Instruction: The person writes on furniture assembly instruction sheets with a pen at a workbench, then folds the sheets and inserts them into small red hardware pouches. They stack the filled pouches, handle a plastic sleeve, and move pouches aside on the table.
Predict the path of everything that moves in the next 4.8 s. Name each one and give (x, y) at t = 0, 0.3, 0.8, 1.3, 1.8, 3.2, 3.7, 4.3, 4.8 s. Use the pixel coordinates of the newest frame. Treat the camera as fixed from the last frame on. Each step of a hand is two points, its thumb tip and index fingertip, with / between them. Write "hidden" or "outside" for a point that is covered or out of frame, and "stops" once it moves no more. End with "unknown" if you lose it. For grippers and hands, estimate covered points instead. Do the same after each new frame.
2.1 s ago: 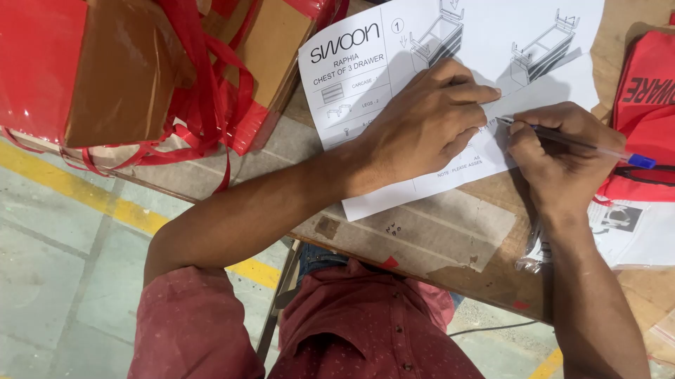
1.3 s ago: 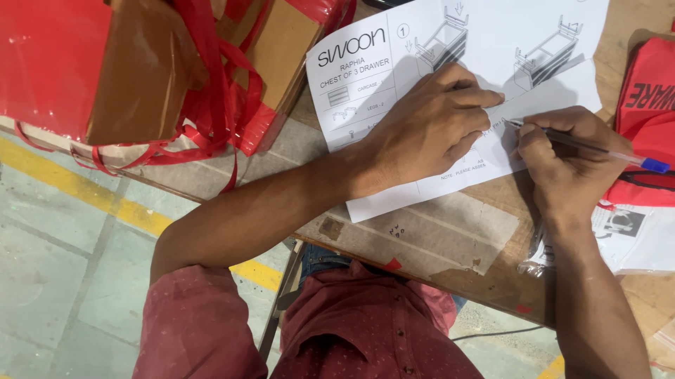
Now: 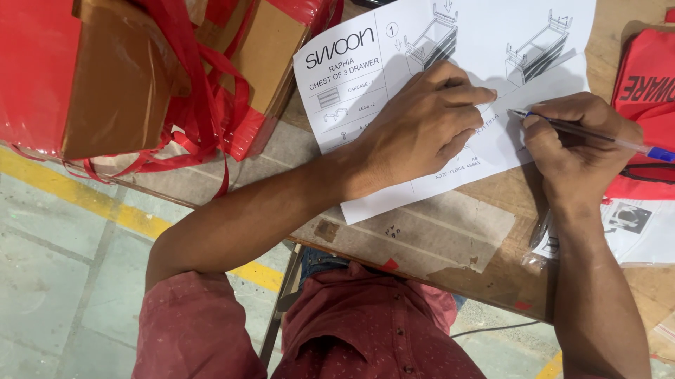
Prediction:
blue ballpoint pen: (593, 134) (590, 141) (598, 131) (594, 129) (596, 128) (597, 126) (606, 120) (603, 125) (604, 125)
right hand: (537, 116)/(541, 114) (535, 122)/(538, 120) (544, 114)/(548, 112) (539, 115)/(542, 111) (545, 113)/(547, 110) (547, 115)/(548, 113) (564, 103)/(568, 105) (555, 112)/(555, 112) (557, 111)/(559, 113)

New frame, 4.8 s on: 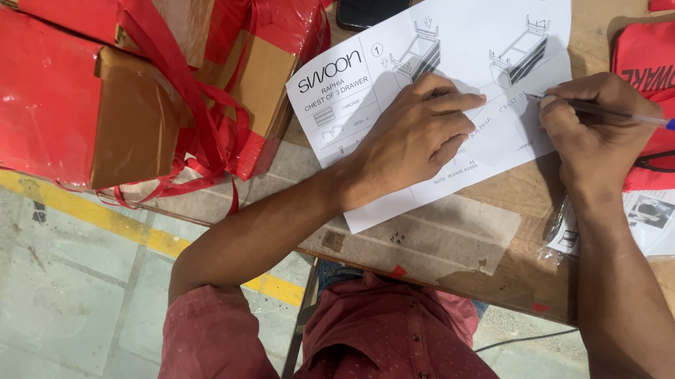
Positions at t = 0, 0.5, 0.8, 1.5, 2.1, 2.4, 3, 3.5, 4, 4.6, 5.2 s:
blue ballpoint pen: (605, 111) (614, 108) (612, 98) (612, 100) (612, 114) (616, 102) (614, 103) (609, 107) (610, 102) (613, 102) (614, 96)
right hand: (555, 99)/(557, 101) (566, 95)/(568, 92) (567, 95)/(571, 103) (566, 94)/(567, 100) (565, 106)/(565, 112) (573, 94)/(572, 101) (569, 93)/(569, 101) (563, 98)/(562, 103) (564, 94)/(563, 99) (566, 91)/(567, 97) (573, 90)/(579, 100)

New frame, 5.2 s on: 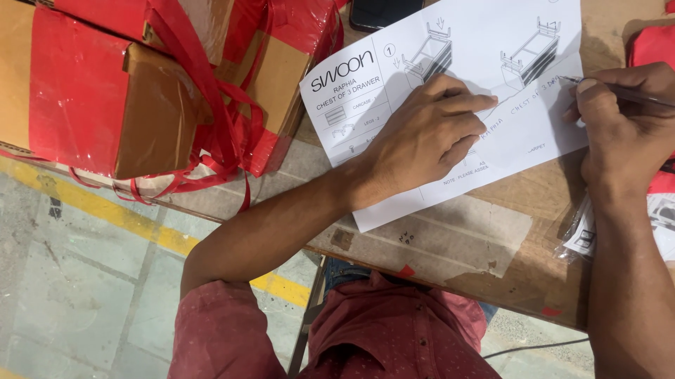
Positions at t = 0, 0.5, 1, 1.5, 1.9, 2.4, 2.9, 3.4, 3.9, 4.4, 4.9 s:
blue ballpoint pen: (635, 95) (638, 94) (637, 98) (634, 98) (632, 100) (631, 98) (630, 97) (632, 95) (630, 99) (632, 97) (572, 162)
right hand: (591, 88)/(597, 99) (594, 93)/(599, 96) (592, 88)/(598, 102) (589, 87)/(594, 97) (586, 89)/(593, 108) (585, 85)/(593, 96) (583, 85)/(591, 94) (585, 82)/(590, 90) (589, 88)/(592, 97) (591, 86)/(593, 95) (519, 151)/(524, 152)

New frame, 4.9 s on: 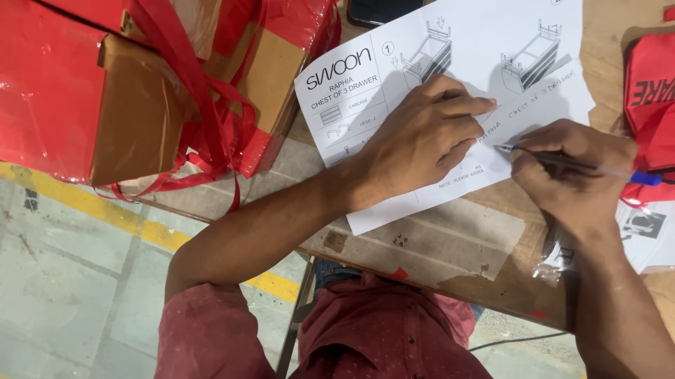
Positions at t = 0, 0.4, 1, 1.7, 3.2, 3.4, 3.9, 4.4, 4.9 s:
blue ballpoint pen: (578, 164) (559, 174) (633, 105) (602, 145) (606, 147) (607, 143) (596, 153) (602, 146) (602, 148)
right hand: (523, 151)/(528, 152) (507, 154)/(516, 155) (582, 97)/(591, 101) (547, 132)/(553, 138) (555, 128)/(561, 131) (557, 125)/(563, 133) (539, 137)/(544, 145) (552, 128)/(556, 134) (551, 131)/(554, 141)

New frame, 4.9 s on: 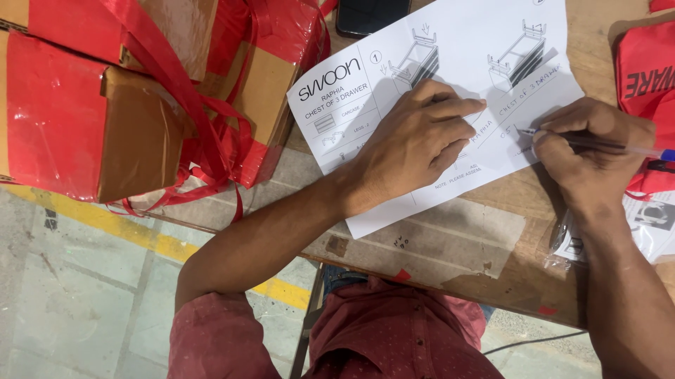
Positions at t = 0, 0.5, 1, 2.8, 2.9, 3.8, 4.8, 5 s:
blue ballpoint pen: (598, 143) (595, 138) (598, 136) hidden hidden (559, 23) (635, 59) (651, 59)
left hand: (466, 147)/(467, 138) (465, 147)/(466, 136) (467, 147)/(468, 136) (308, 53)/(310, 46) (261, 35)/(258, 25) (229, 32)/(223, 23) (389, 260)/(392, 258) (339, 212)/(345, 215)

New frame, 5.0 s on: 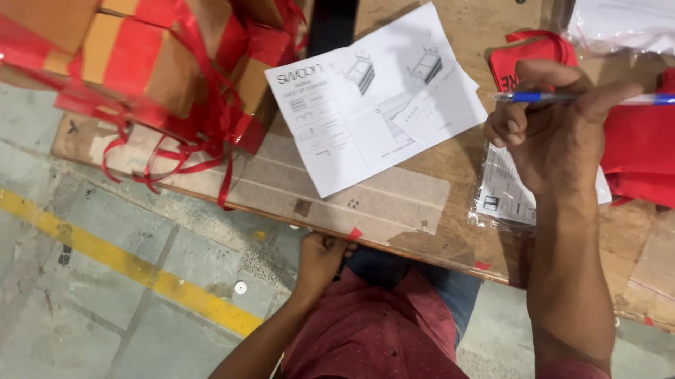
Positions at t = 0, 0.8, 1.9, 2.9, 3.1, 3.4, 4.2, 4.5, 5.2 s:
blue ballpoint pen: (585, 98) (574, 302) (412, 331) (426, 308) (426, 308) hidden hidden hidden hidden
wooden drawer: hidden hidden (430, 310) (431, 304) (433, 302) (435, 289) hidden hidden hidden
left hand: (346, 236)/(352, 239) (316, 272)/(316, 264) (301, 318)/(298, 314) (303, 304)/(298, 303) (306, 298)/(302, 296) (304, 276)/(302, 274) (302, 252)/(266, 240) (303, 244)/(268, 240) (331, 245)/(288, 229)
right hand: (630, 102)/(528, 97) (526, 315)/(520, 301) (439, 350)/(433, 334) (458, 319)/(466, 318) (446, 329)/(453, 327) (416, 314)/(430, 295) (429, 309)/(444, 305) (402, 207)/(432, 173) (427, 165)/(423, 135)

